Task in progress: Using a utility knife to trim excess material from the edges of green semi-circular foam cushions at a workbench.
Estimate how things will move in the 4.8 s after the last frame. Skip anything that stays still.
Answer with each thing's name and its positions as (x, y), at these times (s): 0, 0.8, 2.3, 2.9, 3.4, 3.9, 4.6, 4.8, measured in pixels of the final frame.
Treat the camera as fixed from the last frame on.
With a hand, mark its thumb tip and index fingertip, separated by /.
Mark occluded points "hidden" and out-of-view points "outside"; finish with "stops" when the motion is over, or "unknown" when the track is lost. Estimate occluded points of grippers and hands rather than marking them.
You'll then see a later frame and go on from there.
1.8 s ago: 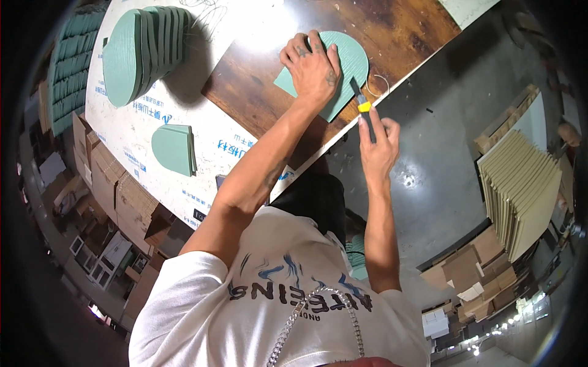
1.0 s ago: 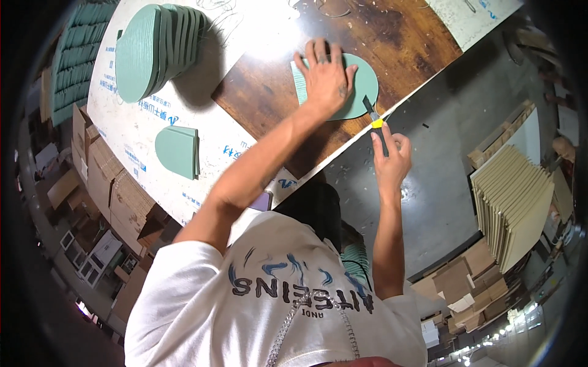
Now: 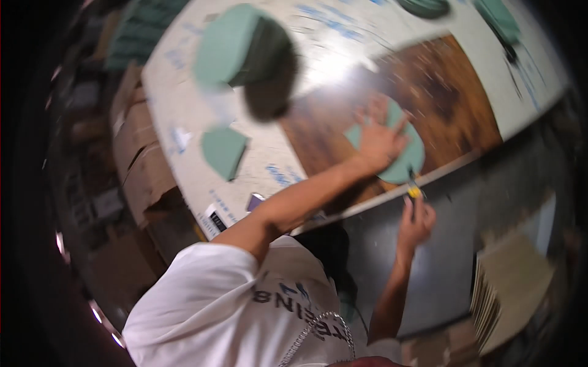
yellow and black utility knife: (413, 192) (411, 193) (405, 225) (459, 322) outside outside outside outside
green arch-shaped panel: (388, 141) (395, 142) (398, 175) (395, 294) (351, 356) (329, 362) outside (326, 357)
left hand: (408, 139)/(409, 117) (413, 132)/(411, 106) (406, 162)/(414, 139) (388, 256)/(396, 248) (246, 323)/(307, 306) (212, 341)/(257, 309) (199, 359)/(249, 350) (249, 283)/(307, 274)
right hand: (408, 203)/(419, 196) (406, 204)/(417, 196) (404, 214)/(403, 213) (443, 318)/(446, 297) outside/(396, 358) outside/(386, 365) outside outside

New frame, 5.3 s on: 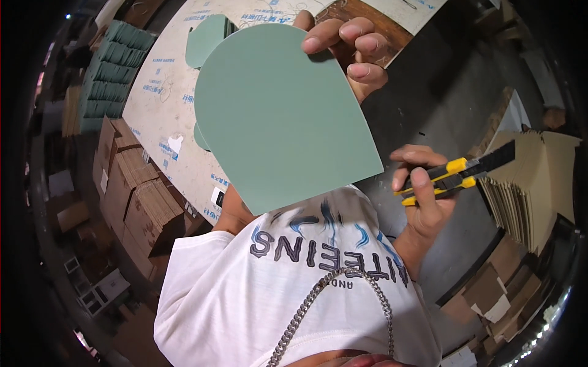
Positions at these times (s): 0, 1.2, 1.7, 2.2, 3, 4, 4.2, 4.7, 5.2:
yellow and black utility knife: (455, 174) (435, 172) (402, 164) (465, 221) (483, 80) outside (347, 4) (377, 52) (352, 112)
green arch-shaped panel: (285, 119) (197, 188) (413, 147) (453, 238) (459, 58) outside outside stops
left hand: (303, 21)/(300, 54) (323, 43)/(345, 78) (368, 51)/(376, 87) (445, 164)/(431, 179) (417, 94)/(424, 117) (327, 104)/(328, 113) (319, 141)/(322, 146) (271, 180)/(270, 184) (270, 164)/(265, 163)
right hand: (414, 174)/(411, 153) (397, 184)/(397, 156) (388, 176)/(383, 158) (453, 224)/(452, 218) (468, 84)/(466, 83) outside (339, 1)/(337, 4) (367, 50)/(364, 52) (340, 110)/(340, 109)

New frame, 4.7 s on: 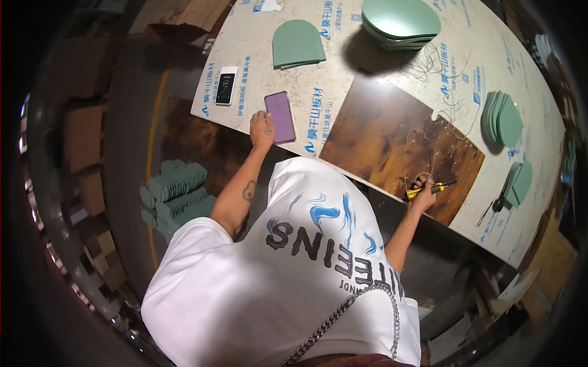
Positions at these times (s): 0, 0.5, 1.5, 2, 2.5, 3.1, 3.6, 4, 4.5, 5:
yellow and black utility knife: (428, 189) (360, 181) (320, 156) (320, 155) (323, 156) (332, 154) stops
left hand: (269, 116)/(265, 115) (284, 110)/(284, 103) (303, 100)/(298, 90) (305, 97)/(297, 89) (300, 93)/(295, 87) (303, 98)/(297, 77) (301, 96)/(295, 77) (289, 126)/(298, 84) (297, 104)/(298, 76) (302, 92)/(301, 73)
right hand: (429, 179)/(427, 176) (358, 168)/(360, 166) (313, 148)/(314, 145) (312, 148)/(313, 146) (316, 149)/(315, 148) (326, 145)/(324, 147) stops

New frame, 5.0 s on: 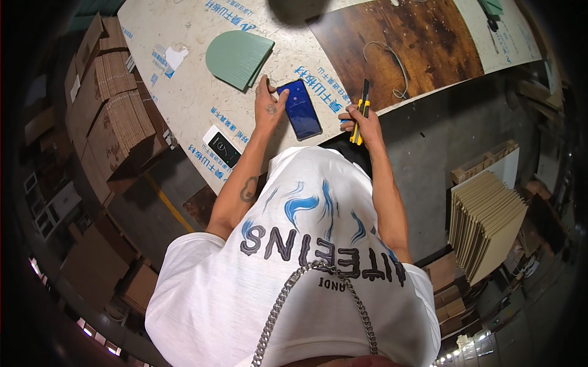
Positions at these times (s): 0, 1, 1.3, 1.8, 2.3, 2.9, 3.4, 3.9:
yellow and black utility knife: (362, 111) (414, 82) (424, 61) (397, 10) outside (413, 110) (401, 120) (407, 91)
green arch-shaped panel: hidden outside (245, 36) (232, 113) (239, 114) (375, 70) (384, 82) (368, 57)
green arch-shaped panel: hidden hidden (273, 6) (257, 79) (268, 80) (388, 88) (388, 101) (388, 76)
thin curled trim strip: (396, 61) (396, 61) (402, 43) outside hidden hidden hidden hidden
left hand: (284, 90)/(265, 78) outside (205, 58)/(210, 54) (197, 140)/(201, 122) (200, 144)/(206, 123) (363, 41)/(359, 43) (381, 75)/(387, 47) (375, 42)/(350, 26)
right hand: (350, 108)/(348, 108) (402, 80)/(427, 85) (414, 61)/(417, 67) (388, 17)/(397, 15) outside (410, 98)/(407, 101) (395, 111)/(396, 112) (397, 80)/(397, 88)

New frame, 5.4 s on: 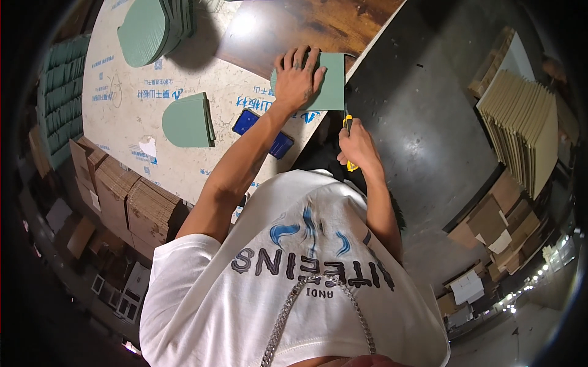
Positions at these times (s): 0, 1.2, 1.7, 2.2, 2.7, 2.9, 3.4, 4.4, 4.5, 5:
yellow and black utility knife: (348, 133) (375, 113) (379, 123) (353, 117) (352, 123) (347, 122) (353, 104) (376, 66) (373, 65) (358, 57)
green arch-shaped panel: (311, 81) (326, 101) (328, 61) (330, 68) (330, 72) (327, 73) (330, 67) (323, 60) (322, 50) (318, 31)
left hand: (323, 69)/(317, 50) (325, 83)/(311, 78) (325, 91)/(338, 71) (342, 66)/(335, 40) (341, 68)/(336, 42) (339, 69)/(333, 44) (337, 61)/(330, 39) (306, 28)/(303, 38) (294, 13)/(302, 25) (287, 28)/(282, 17)
right hand: (344, 129)/(349, 131) (364, 110)/(366, 101) (371, 116)/(370, 115) (348, 125)/(355, 121) (347, 131)/(354, 131) (341, 129)/(349, 129) (346, 99)/(348, 91) (362, 64)/(376, 65) (362, 60)/(378, 58) (347, 50)/(349, 38)

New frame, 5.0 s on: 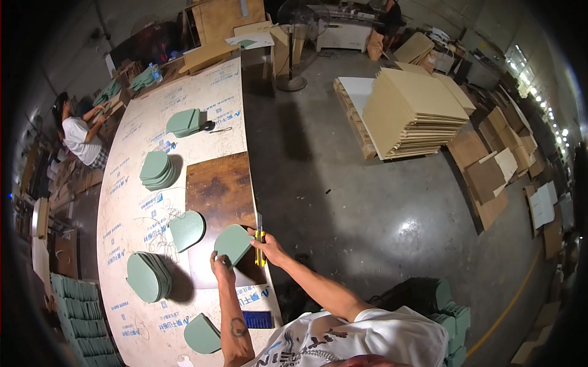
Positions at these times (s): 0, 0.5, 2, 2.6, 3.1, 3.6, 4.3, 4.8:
yellow and black utility knife: (260, 240) (286, 240) (269, 242) (262, 235) (241, 213) (263, 243) (251, 226) (250, 226)
green arch-shaped panel: (232, 244) (240, 243) (230, 231) (231, 231) (232, 229) (237, 240) (238, 241) (232, 241)
left hand: (219, 254)/(213, 249) (232, 245)/(220, 239) (225, 225)/(210, 223) (226, 227)/(211, 223) (226, 226)/(213, 222) (232, 230)/(216, 228) (227, 236)/(214, 231) (223, 233)/(214, 225)
right hand: (250, 242)/(247, 234) (277, 234)/(282, 238) (274, 249)/(274, 238) (268, 241)/(268, 231) (248, 220)/(247, 211) (269, 250)/(269, 239) (256, 234)/(258, 223) (255, 232)/(255, 224)

